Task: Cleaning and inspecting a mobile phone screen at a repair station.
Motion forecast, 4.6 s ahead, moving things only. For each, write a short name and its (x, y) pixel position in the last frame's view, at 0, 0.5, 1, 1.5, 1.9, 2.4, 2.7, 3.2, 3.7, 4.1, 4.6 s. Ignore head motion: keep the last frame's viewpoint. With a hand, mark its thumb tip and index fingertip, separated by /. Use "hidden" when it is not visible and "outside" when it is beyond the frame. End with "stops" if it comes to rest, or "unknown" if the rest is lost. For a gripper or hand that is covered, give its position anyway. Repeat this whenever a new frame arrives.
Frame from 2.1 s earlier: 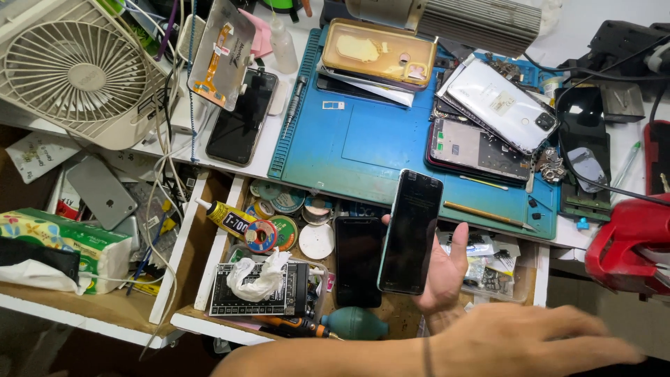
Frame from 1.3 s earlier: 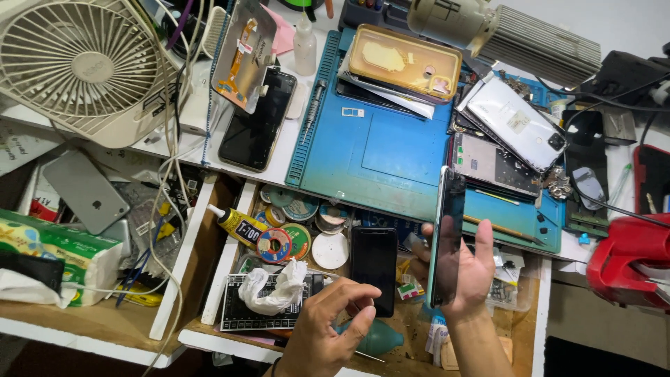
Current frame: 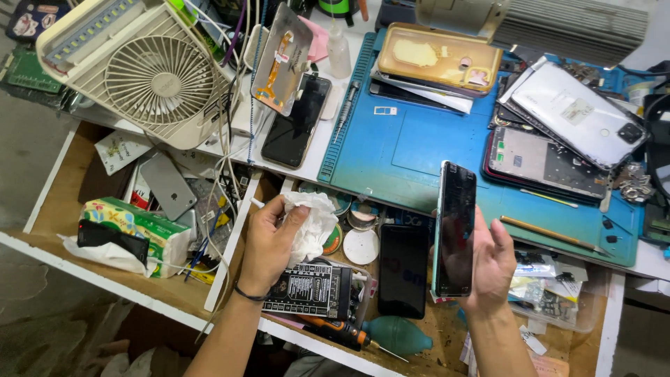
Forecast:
crumpled white tissue: (310, 223) (362, 165) stops
small translucent plastic bottle: (339, 52) (339, 52) (339, 52) (339, 52) (338, 44) (337, 50) (314, 189) (324, 202) (339, 175) stops
left hand: (306, 206)/(305, 217) (354, 146)/(338, 114) (315, 177)/(308, 152) (338, 102)/(316, 70) (342, 54)/(331, 33) (350, 58)/(333, 38) (333, 201)/(317, 180) (346, 216)/(319, 203) (346, 198)/(325, 174) (342, 204)/(325, 176) (334, 204)/(322, 173)
right hand: (492, 220)/(458, 188) (470, 231)/(469, 189) (462, 228)/(482, 183) (459, 226)/(462, 196) (459, 224)/(462, 193) (456, 226)/(459, 195) stops

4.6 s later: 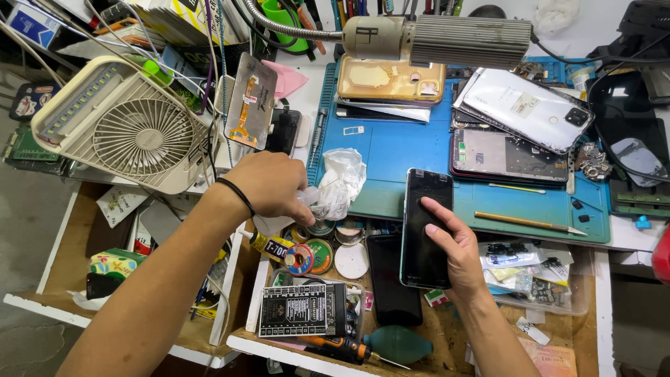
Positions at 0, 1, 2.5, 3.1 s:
crumpled white tissue: (339, 183) (339, 183) (329, 201) (333, 199)
small translucent plastic bottle: (306, 197) (305, 90) (309, 83) (309, 83)
left hand: (310, 223)/(297, 195) (317, 98)/(297, 74) (333, 183)/(333, 174) (333, 177)/(337, 169)

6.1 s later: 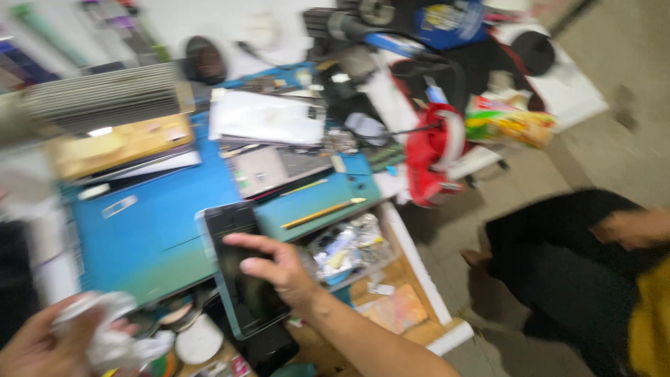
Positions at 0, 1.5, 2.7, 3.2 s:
black-screen phone with teal edge: (244, 268) (255, 248) (257, 240) (258, 239)
crumpled white tissue: (110, 335) (216, 308) (193, 276) (228, 299)
left hand: (118, 303)/(108, 298) (225, 283)/(210, 295) (205, 274)/(194, 263) (229, 288)/(218, 277)
right hand: (241, 263)/(227, 237) (253, 256)/(249, 222) (259, 246)/(256, 217) (257, 246)/(254, 216)

